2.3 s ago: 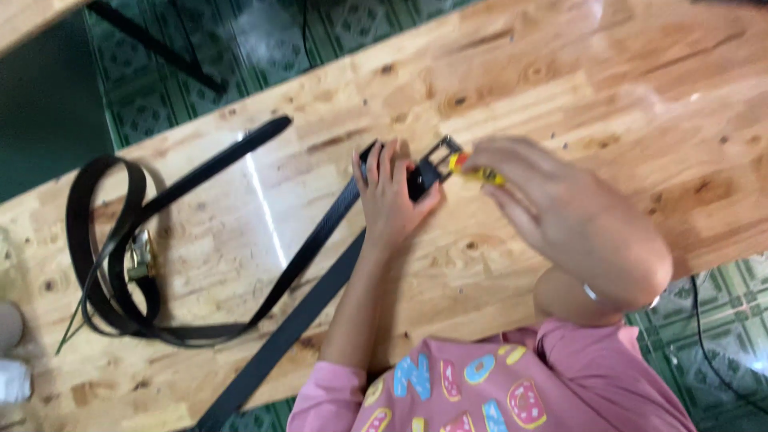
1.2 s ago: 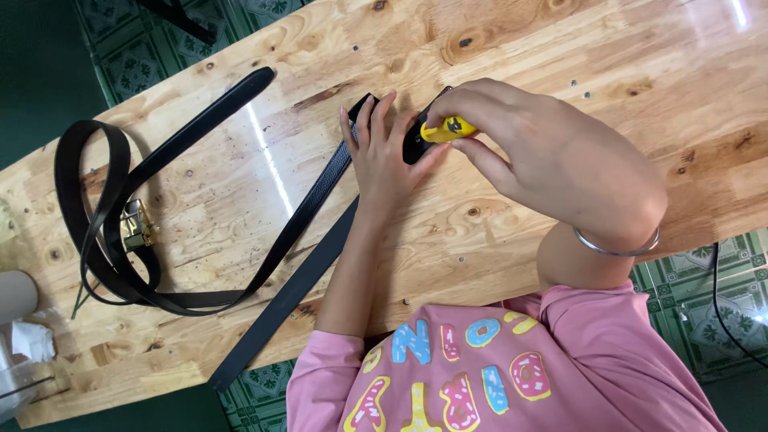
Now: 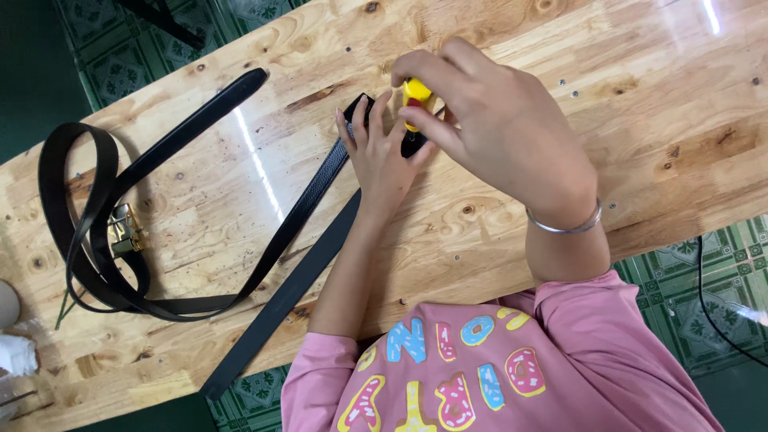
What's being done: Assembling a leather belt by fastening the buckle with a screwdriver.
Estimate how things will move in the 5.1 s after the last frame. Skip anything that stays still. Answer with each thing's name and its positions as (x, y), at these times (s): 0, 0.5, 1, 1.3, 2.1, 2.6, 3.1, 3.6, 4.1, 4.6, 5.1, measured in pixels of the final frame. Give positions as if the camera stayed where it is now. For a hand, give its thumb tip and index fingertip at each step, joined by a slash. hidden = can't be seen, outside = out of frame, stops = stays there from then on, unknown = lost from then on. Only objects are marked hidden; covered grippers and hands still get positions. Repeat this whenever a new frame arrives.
yellow and red screwdriver: (415, 102) (411, 94) (411, 104) (402, 92) (391, 99) (424, 78) (385, 142) (398, 106) (389, 90) (413, 92) (400, 72)
left hand: (436, 135)/(408, 104) (428, 137)/(402, 98) (410, 135)/(406, 126) (411, 133)/(414, 121) (410, 136)/(407, 135) (419, 141)/(415, 114) (396, 133)/(385, 101) (379, 119)/(382, 108) (377, 126)/(390, 119) (380, 126)/(401, 118) (383, 132)/(400, 121)
right hand: (407, 112)/(402, 78) (381, 102)/(394, 69) (407, 130)/(391, 89) (412, 101)/(387, 69) (390, 124)/(361, 65) (400, 107)/(417, 46) (357, 172)/(363, 131) (376, 127)/(378, 81) (358, 115)/(388, 67) (429, 123)/(395, 84) (379, 102)/(377, 74)

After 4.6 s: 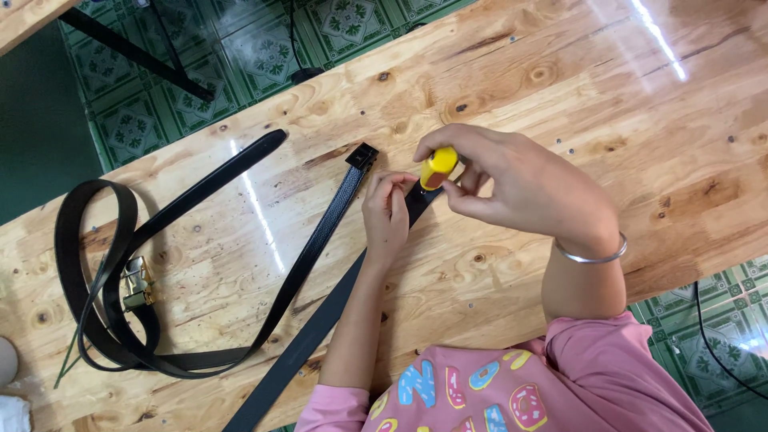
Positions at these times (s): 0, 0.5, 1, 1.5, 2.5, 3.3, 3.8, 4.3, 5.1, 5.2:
yellow and red screwdriver: (438, 169) (429, 156) (420, 170) (423, 182) (429, 168) (426, 168) (432, 167) (430, 180) (433, 172) (446, 180)
left hand: (395, 186)/(415, 179) (398, 191)/(413, 181) (398, 190)/(412, 179) (398, 191)/(414, 182) (397, 188)/(409, 179) (395, 192)/(414, 183) (394, 192)/(415, 183) (395, 192)/(414, 183) (427, 193)/(425, 186) (426, 194)/(425, 188)
right hand: (453, 196)/(422, 163) (411, 181)/(409, 158) (393, 188)/(394, 158) (410, 202)/(402, 167) (394, 185)/(405, 160) (418, 182)/(403, 167) (420, 180)/(423, 131) (444, 182)/(414, 158) (408, 192)/(409, 129) (411, 195)/(429, 151)

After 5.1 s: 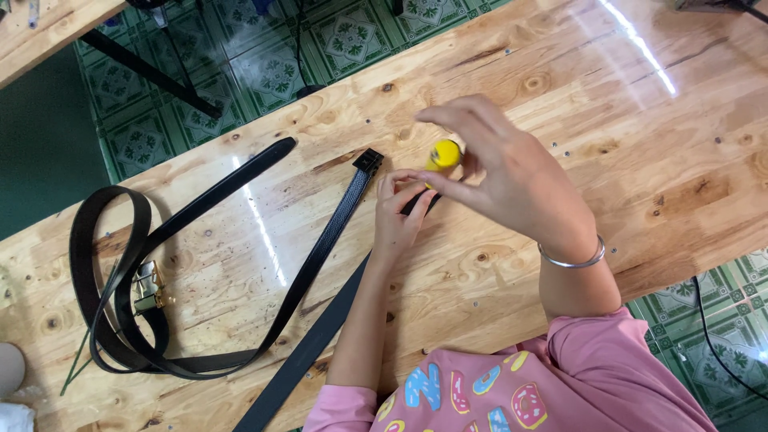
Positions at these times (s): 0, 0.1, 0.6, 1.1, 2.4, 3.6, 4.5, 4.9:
yellow and red screwdriver: (442, 157) (453, 167) (445, 167) (449, 173) (446, 158) (435, 150) (443, 156) (440, 156)
right hand: (418, 177)/(419, 118) (421, 181)/(437, 141) (454, 182)/(434, 157) (447, 184)/(428, 164) (433, 171)/(426, 131) (423, 164)/(435, 132) (423, 166)/(426, 136) (419, 169)/(417, 141)

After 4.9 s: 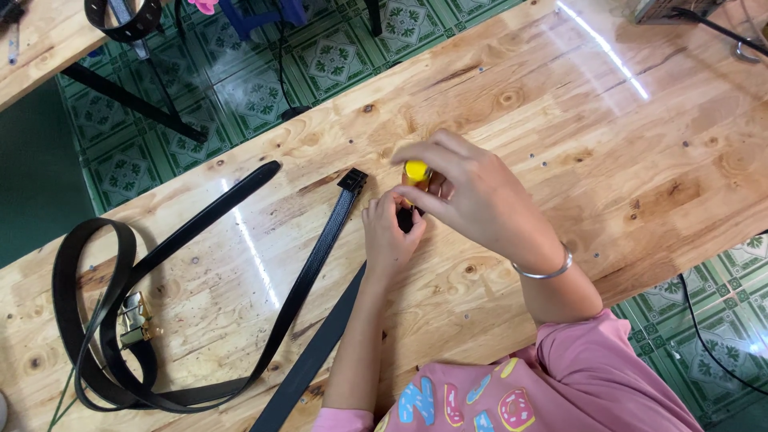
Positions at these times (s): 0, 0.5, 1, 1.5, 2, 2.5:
right hand: (397, 189)/(394, 163) (419, 206)/(398, 182) (387, 203)/(385, 186) (394, 195)/(384, 168) (402, 190)/(382, 156) (396, 198)/(387, 164)

